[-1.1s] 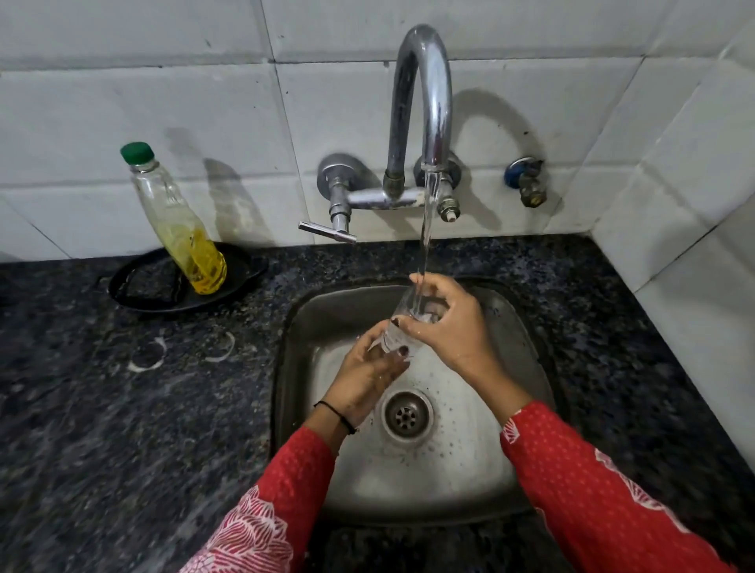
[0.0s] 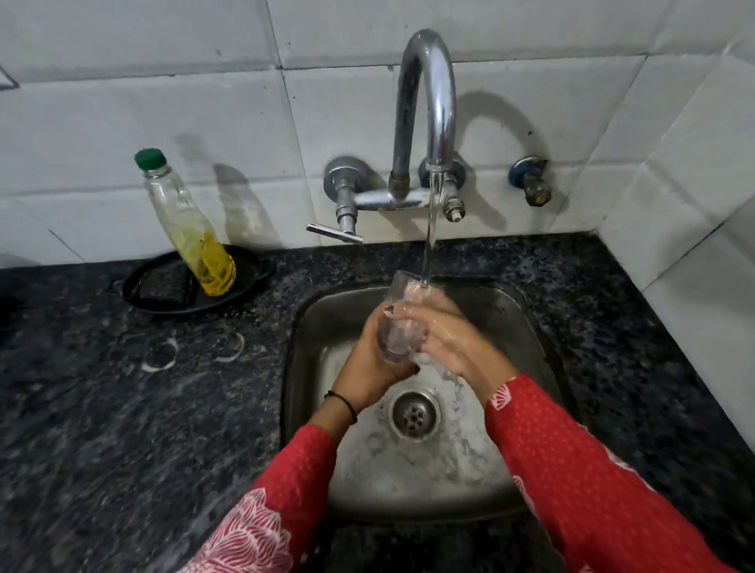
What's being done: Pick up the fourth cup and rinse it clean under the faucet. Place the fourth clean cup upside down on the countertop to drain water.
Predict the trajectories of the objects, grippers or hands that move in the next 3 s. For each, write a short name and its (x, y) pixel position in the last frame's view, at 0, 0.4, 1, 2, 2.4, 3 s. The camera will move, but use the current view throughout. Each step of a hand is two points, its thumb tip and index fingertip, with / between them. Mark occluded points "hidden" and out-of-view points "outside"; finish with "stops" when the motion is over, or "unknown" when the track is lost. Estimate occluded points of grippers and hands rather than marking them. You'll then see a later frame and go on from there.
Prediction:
clear drinking glass: (403, 317) (417, 299) (403, 367) (130, 391) outside outside
left hand: (415, 366)/(401, 307) (346, 225)/(340, 231) (387, 346)/(388, 334) (133, 425)/(78, 352) outside outside
right hand: (386, 312)/(393, 295) (394, 312)/(409, 270) (393, 344)/(413, 329) (151, 425)/(150, 343) outside outside

